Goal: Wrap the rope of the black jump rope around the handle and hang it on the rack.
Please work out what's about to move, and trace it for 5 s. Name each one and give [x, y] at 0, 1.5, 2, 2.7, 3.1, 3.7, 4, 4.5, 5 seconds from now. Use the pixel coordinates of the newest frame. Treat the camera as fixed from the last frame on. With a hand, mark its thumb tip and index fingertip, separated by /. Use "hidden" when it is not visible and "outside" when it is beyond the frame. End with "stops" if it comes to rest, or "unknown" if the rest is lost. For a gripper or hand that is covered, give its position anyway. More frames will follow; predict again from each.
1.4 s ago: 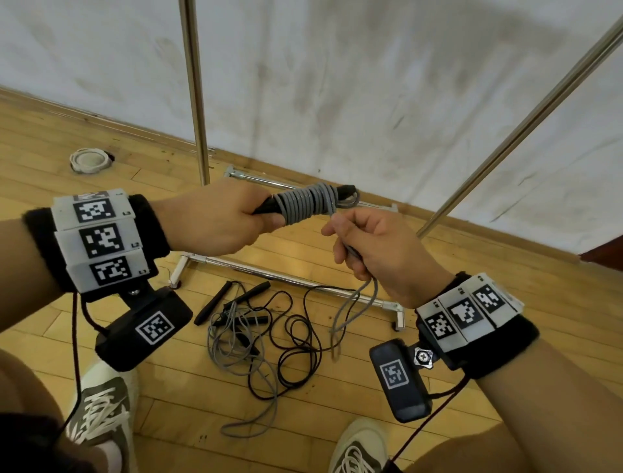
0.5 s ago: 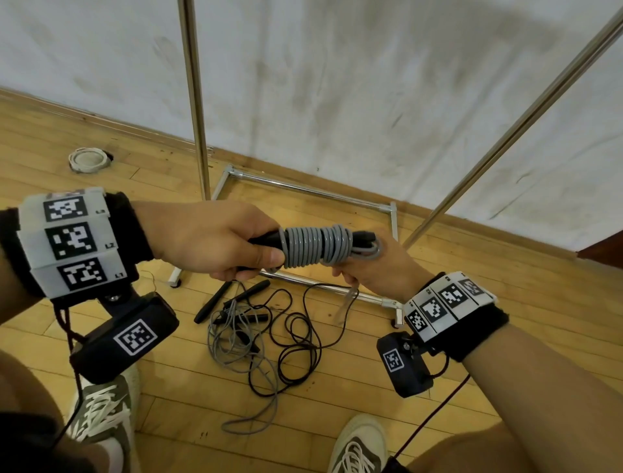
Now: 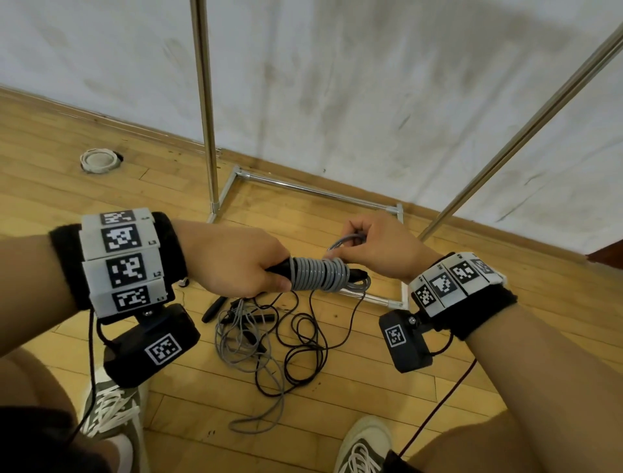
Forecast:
gray jump rope with black handles: [317, 274] [332, 228] [329, 281] [308, 245] [322, 199] [329, 214] [321, 216] [299, 219] [302, 224]
left hand: [293, 281]/[270, 286] [301, 240]/[287, 253] [296, 285]/[276, 293] [288, 254]/[268, 259] [301, 213]/[291, 226] [321, 224]/[296, 254] [319, 200]/[311, 221] [318, 197]/[315, 201] [323, 223]/[313, 226]
right hand: [322, 256]/[344, 253] [327, 258]/[330, 277] [327, 267]/[337, 272] [335, 233]/[332, 247] [338, 226]/[337, 223] [344, 234]/[338, 195] [335, 226]/[335, 205] [320, 223]/[333, 213] [331, 220]/[336, 210]

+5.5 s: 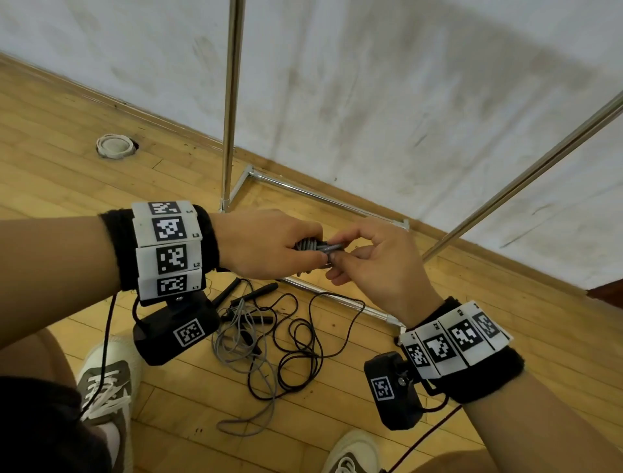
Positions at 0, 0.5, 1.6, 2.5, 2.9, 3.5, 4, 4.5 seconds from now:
gray jump rope with black handles: [310, 246] [311, 219] [300, 251] [318, 238] [310, 238] [289, 235] [294, 232] [300, 223]
left hand: [332, 253]/[317, 254] [334, 223]/[313, 229] [330, 234]/[321, 243] [344, 247]/[323, 247] [334, 245]/[305, 248] [336, 202]/[316, 232] [321, 199]/[314, 219] [329, 188]/[320, 208]
right hand: [331, 253]/[330, 244] [344, 225]/[343, 218] [332, 253]/[333, 225] [345, 237]/[338, 219] [337, 229]/[333, 232] [335, 198]/[330, 199] [349, 191]/[343, 191] [344, 189]/[348, 205]

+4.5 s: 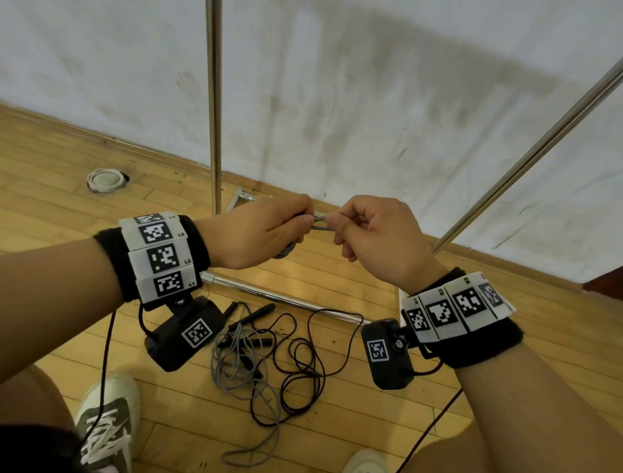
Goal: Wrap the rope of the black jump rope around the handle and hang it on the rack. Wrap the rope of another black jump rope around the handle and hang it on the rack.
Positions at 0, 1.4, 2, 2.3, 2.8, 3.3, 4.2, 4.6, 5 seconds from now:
gray jump rope with black handles: [286, 249] [336, 224] [431, 9] outside outside outside stops
all-black jump rope: [300, 365] [300, 365] [300, 365] [300, 365] [300, 365] [300, 365] [300, 365] [260, 299] [280, 276]
left hand: [311, 214]/[304, 233] [373, 167]/[376, 165] outside unknown
right hand: [326, 214]/[331, 228] [387, 182]/[393, 183] outside outside outside [441, 8]/[450, 7] [277, 309]/[272, 310] [267, 321]/[268, 317] [283, 309]/[280, 293]

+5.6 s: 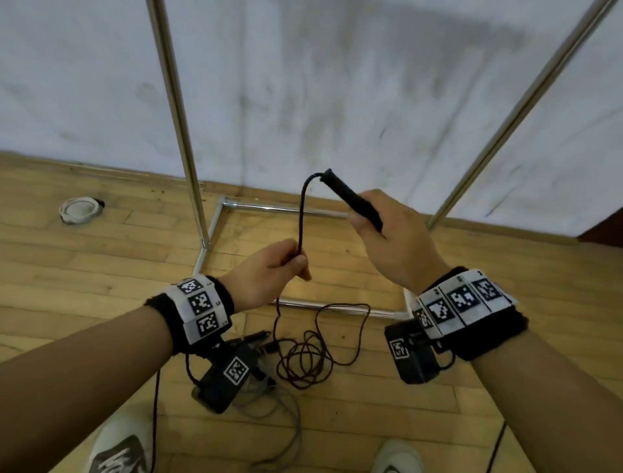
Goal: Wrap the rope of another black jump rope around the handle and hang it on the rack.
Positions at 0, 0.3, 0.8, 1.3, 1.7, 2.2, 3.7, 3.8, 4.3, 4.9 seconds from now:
all-black jump rope: [349, 197] [443, 130] [409, 135] [323, 186] [421, 150] [356, 193] [329, 189] [345, 174] [426, 141] [320, 194]
left hand: [302, 257]/[307, 266] [300, 271]/[300, 294] [272, 205]/[275, 229] [296, 206]/[291, 228] [247, 227]/[241, 247] [316, 221]/[316, 241] [301, 217]/[296, 235] [288, 228]/[278, 248] [235, 230]/[227, 256] [295, 210]/[291, 233]
right hand: [351, 213]/[350, 205] [435, 152]/[430, 156] [396, 165]/[400, 164] [321, 196]/[341, 198] [392, 179]/[419, 203] [336, 214]/[347, 227] [307, 221]/[315, 227] [321, 208]/[326, 219] [389, 191]/[386, 207] [303, 221]/[311, 228]

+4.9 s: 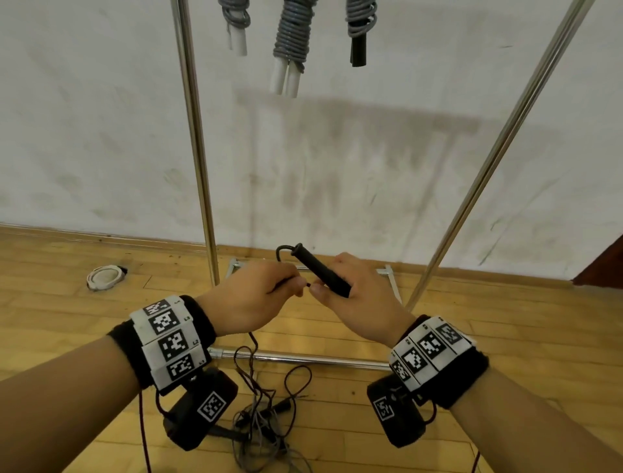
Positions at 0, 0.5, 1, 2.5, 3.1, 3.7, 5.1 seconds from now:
all-black jump rope: [321, 270] [355, 242] [364, 252] [328, 261] [380, 232] [330, 254] [365, 227]
left hand: [303, 277]/[300, 295] [274, 306]/[270, 325] [276, 281]/[273, 299] [307, 277]/[300, 295] [266, 313]/[261, 333] [293, 286]/[288, 303] [260, 337]/[253, 356]
right hand: [310, 285]/[316, 291] [342, 260]/[348, 268] [358, 268]/[355, 261] [316, 277]/[323, 285] [366, 251]/[370, 247] [315, 270]/[324, 275] [347, 240]/[359, 254]

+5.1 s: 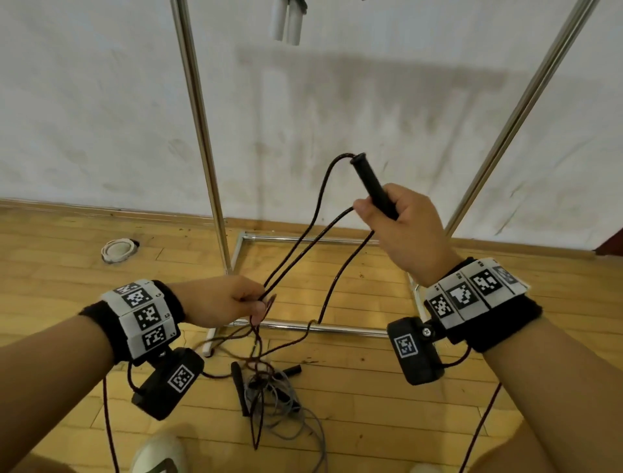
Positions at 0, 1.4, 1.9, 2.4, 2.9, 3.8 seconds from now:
all-black jump rope: [375, 187] [366, 201] [321, 234] [376, 197] [315, 241] [354, 212]
left hand: [267, 303]/[261, 321] [274, 281]/[269, 301] [297, 253]/[290, 273] [256, 277]/[252, 294] [305, 248]/[301, 267] [279, 269]/[280, 284]
right hand: [356, 200]/[368, 216] [354, 219]/[353, 210] [311, 251]/[318, 259] [363, 211]/[366, 218] [305, 259]/[300, 259] [342, 237]/[338, 220]

